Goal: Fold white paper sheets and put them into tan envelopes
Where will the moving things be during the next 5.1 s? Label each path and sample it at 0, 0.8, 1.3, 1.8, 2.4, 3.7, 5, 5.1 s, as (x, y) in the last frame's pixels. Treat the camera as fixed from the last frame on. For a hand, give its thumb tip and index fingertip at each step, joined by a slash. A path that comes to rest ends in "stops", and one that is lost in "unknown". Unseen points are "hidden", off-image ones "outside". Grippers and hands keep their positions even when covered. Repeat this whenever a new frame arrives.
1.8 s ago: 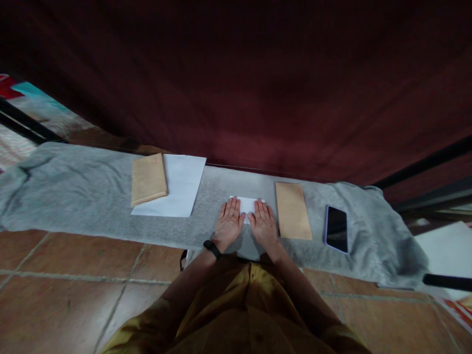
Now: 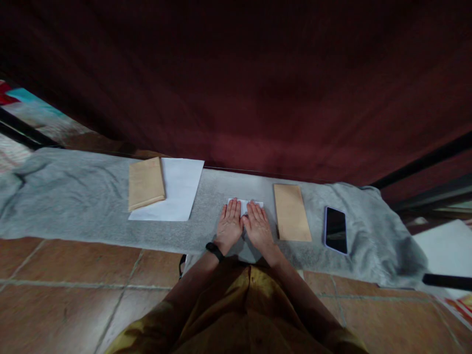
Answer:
folded white paper sheet: (246, 212) (246, 213) (244, 213) (247, 213) (247, 194) (241, 213) stops
left hand: (241, 218)/(240, 203) (242, 219)/(236, 204) (233, 218)/(228, 204) (239, 209)/(245, 201) (238, 204)/(243, 202) (234, 228)/(231, 211) (236, 220)/(238, 205) (236, 219)/(238, 205)
right hand: (246, 219)/(247, 206) (251, 221)/(255, 207) (254, 221)/(260, 207) (256, 221)/(260, 207) (267, 220)/(272, 205) (249, 229)/(254, 213) (240, 218)/(241, 206) (240, 218)/(241, 206)

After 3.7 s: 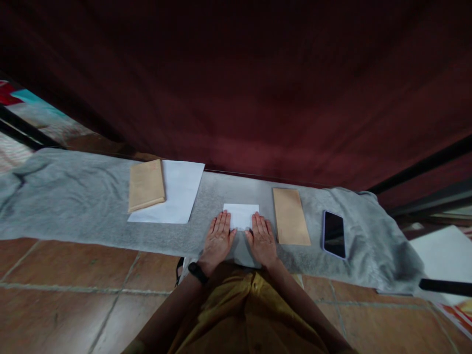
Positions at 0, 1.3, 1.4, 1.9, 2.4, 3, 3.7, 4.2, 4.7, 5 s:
left hand: (233, 231)/(230, 214) (236, 223)/(237, 208) (236, 222)/(237, 208) (237, 220)/(233, 206) (230, 218)/(225, 205) (234, 219)/(228, 204) (240, 226)/(239, 211) (239, 226)/(240, 210) (232, 224)/(227, 210) (229, 225)/(224, 210)
right hand: (248, 233)/(253, 216) (239, 221)/(240, 209) (240, 221)/(241, 209) (248, 220)/(252, 207) (252, 221)/(257, 207) (252, 221)/(258, 208) (246, 221)/(249, 208) (245, 225)/(247, 211) (251, 226)/(256, 211) (252, 226)/(258, 212)

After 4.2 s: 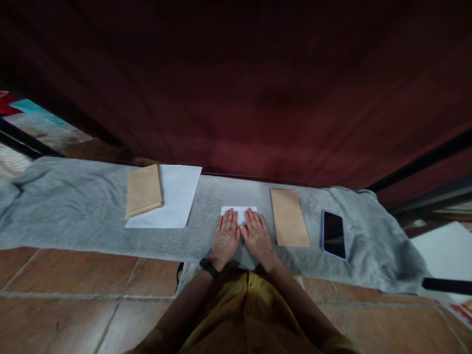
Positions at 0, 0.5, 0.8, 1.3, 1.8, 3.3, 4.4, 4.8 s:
left hand: (237, 229)/(238, 212) (230, 227)/(225, 213) (227, 228)/(222, 213) (233, 233)/(231, 216) (235, 241)/(237, 224) (238, 250)/(241, 232) (236, 245)/(231, 228) (238, 233)/(241, 216)
right hand: (243, 228)/(245, 213) (249, 228)/(254, 213) (250, 229)/(256, 214) (247, 231)/(251, 215) (243, 240)/(245, 224) (242, 247)/(244, 230) (248, 243)/(255, 225) (243, 233)/(242, 219)

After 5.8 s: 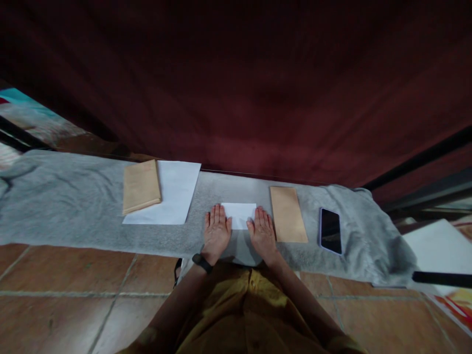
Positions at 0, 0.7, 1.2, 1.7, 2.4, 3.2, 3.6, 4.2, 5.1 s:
left hand: (229, 220)/(222, 207) (237, 219)/(236, 205) (232, 217)/(227, 204) (237, 219)/(227, 204) unknown
right hand: (250, 224)/(257, 210) (244, 218)/(247, 206) (249, 217)/(255, 205) (249, 218)/(255, 205) (254, 219)/(257, 205) (240, 224)/(241, 211) (243, 224)/(246, 210) (247, 225)/(252, 210) (249, 225)/(254, 211)

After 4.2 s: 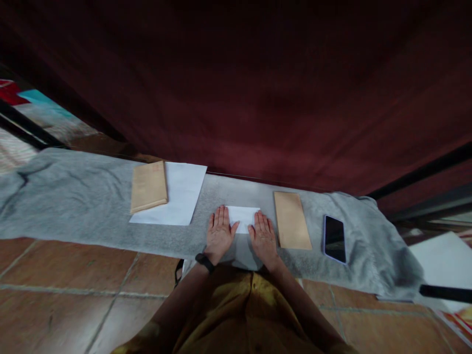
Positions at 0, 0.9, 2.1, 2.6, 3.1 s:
left hand: (236, 223)/(226, 209) (227, 224)/(223, 209) (173, 206)/(168, 197) unknown

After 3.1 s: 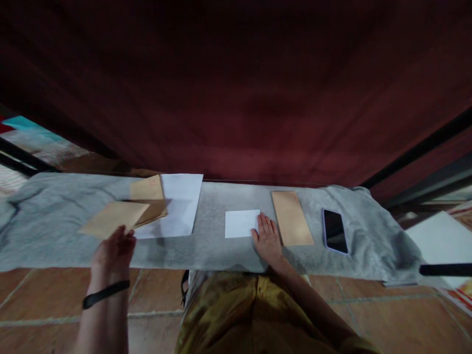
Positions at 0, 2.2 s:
right hand: (254, 232)/(258, 217) (248, 239)/(244, 235)

